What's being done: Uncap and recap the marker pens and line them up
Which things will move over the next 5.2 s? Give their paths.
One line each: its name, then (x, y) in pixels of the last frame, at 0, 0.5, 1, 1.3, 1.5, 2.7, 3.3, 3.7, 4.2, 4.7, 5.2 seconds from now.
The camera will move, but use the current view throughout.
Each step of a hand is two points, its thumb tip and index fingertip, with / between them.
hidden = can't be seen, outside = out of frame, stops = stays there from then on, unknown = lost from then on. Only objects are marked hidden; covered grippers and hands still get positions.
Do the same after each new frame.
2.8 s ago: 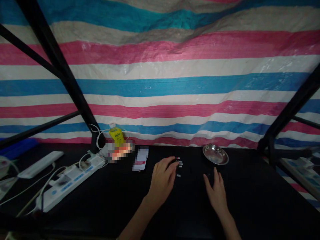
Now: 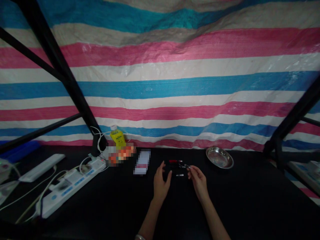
black marker pen: (177, 169) (177, 172) (178, 174) hidden hidden (179, 190) (179, 191) (178, 191) (178, 188) (175, 190) (175, 181)
black marker cap: hidden hidden hidden hidden hidden hidden hidden (186, 188) (187, 182) (189, 170) hidden
left hand: (170, 172)/(164, 162) (174, 178)/(171, 166) (176, 173)/(174, 167) (185, 177)/(186, 168) (186, 176)/(188, 167) (180, 179)/(179, 188) (180, 180)/(179, 183) (180, 179)/(181, 187) (178, 177)/(181, 187) (176, 176)/(179, 186) (175, 178)/(175, 190)
right hand: (191, 169)/(190, 166) (183, 175)/(182, 173) (180, 178)/(177, 178) (187, 172)/(183, 172) (186, 175)/(182, 175) (181, 186)/(181, 186) (181, 189)/(179, 188) (189, 191)/(187, 189) (190, 179)/(187, 181) (187, 170)/(184, 168) (177, 174)/(173, 168)

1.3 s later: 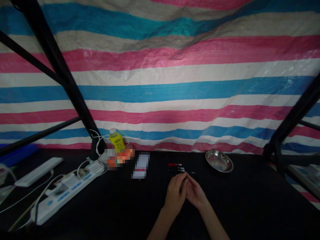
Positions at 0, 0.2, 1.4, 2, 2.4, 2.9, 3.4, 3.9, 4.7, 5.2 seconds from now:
black marker pen: hidden hidden (178, 195) (179, 196) (178, 196) (177, 193) (174, 195) (174, 186) (175, 180) (176, 177)
black marker cap: hidden hidden hidden hidden (185, 193) (186, 187) (188, 174) hidden hidden hidden
left hand: (184, 181)/(185, 172) (185, 181)/(187, 171) (179, 184)/(178, 193) (179, 185)/(178, 188) (179, 184)/(180, 191) (177, 181)/(180, 191) (175, 181)/(178, 190) (174, 182)/(174, 194) (188, 168)/(189, 168) (192, 167)/(194, 166)
right hand: (186, 176)/(182, 177) (185, 179)/(181, 180) (180, 191)/(180, 191) (180, 193)/(179, 193) (188, 196)/(186, 194) (189, 184)/(186, 185) (186, 174)/(183, 172) (176, 178)/(172, 172) (190, 174)/(187, 172) (193, 174)/(191, 172)

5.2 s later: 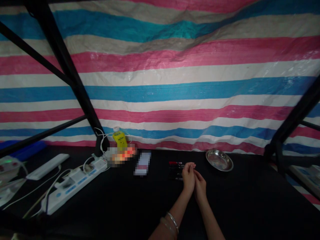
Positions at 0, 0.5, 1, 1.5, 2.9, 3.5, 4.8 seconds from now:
left hand: (192, 165)/(194, 165) (197, 174)/(202, 174) (182, 170)/(185, 167) (179, 182)/(175, 169) (172, 173)/(172, 164) (176, 174)/(176, 170) (172, 168)/(172, 168)
right hand: (193, 172)/(191, 170) (200, 173)/(198, 172) (188, 175)/(189, 168) (195, 170)/(192, 168) (182, 170)/(180, 173) (184, 168)/(184, 179) (180, 169)/(180, 168)

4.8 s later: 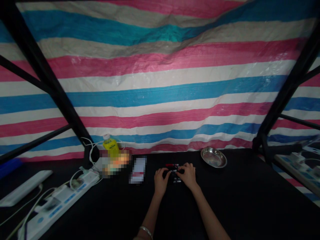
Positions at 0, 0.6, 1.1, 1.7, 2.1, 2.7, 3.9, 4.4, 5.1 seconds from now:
black marker pen: (172, 171) (170, 171) (172, 171) (178, 175) stops
black marker pen: (175, 168) (175, 168) (175, 168) (175, 168) (175, 168) (176, 167) (170, 176) (174, 180) (173, 169)
left hand: (170, 171)/(169, 171) (167, 170)/(168, 170) (170, 172)/(170, 171) (181, 185)/(178, 174) (182, 184)/(179, 173) (181, 184)/(175, 175) (168, 173)/(166, 169) (169, 174)/(170, 165) (172, 172)/(174, 165)
right hand: (177, 171)/(178, 171) (170, 174)/(171, 174) (181, 172)/(181, 172) (192, 170)/(189, 167) (189, 172)/(189, 168) (183, 167)/(181, 163) (176, 180)/(174, 180) (181, 176)/(178, 176) (191, 170)/(188, 170)

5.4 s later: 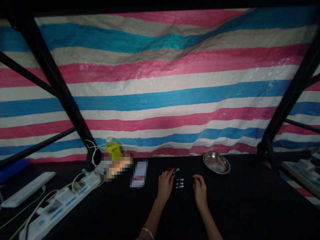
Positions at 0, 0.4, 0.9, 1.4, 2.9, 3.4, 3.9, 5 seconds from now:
left hand: (172, 176)/(175, 169) (173, 178)/(176, 173) (176, 179)/(177, 175) (181, 185)/(178, 177) (178, 180)/(177, 176) (178, 180)/(177, 175) (175, 178)/(174, 174) (172, 177)/(167, 166)

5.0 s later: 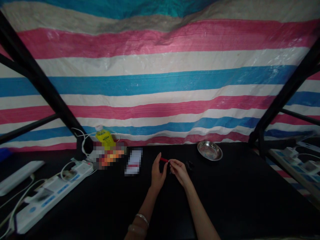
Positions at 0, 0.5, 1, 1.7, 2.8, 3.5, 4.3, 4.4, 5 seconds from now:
red marker cap: hidden hidden (179, 163) hidden hidden hidden (187, 168) stops
left hand: (166, 164)/(161, 155) (170, 158)/(167, 152) (176, 163)/(175, 163) (168, 160)/(168, 159) (166, 161)/(165, 156) (173, 166)/(169, 160) (155, 157)/(156, 161) stops
right hand: (171, 162)/(170, 162) (173, 159)/(172, 166) (181, 157)/(182, 168) (198, 162)/(197, 165) (187, 162)/(189, 162) (191, 161)/(194, 158) (200, 165)/(198, 160) stops

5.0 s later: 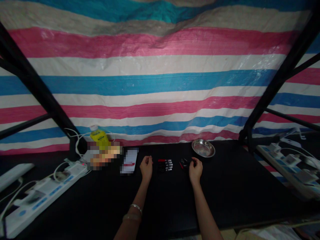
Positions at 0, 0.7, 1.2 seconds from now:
right hand: (193, 162)/(192, 159) (191, 162)/(191, 160) (180, 164)/(183, 165)

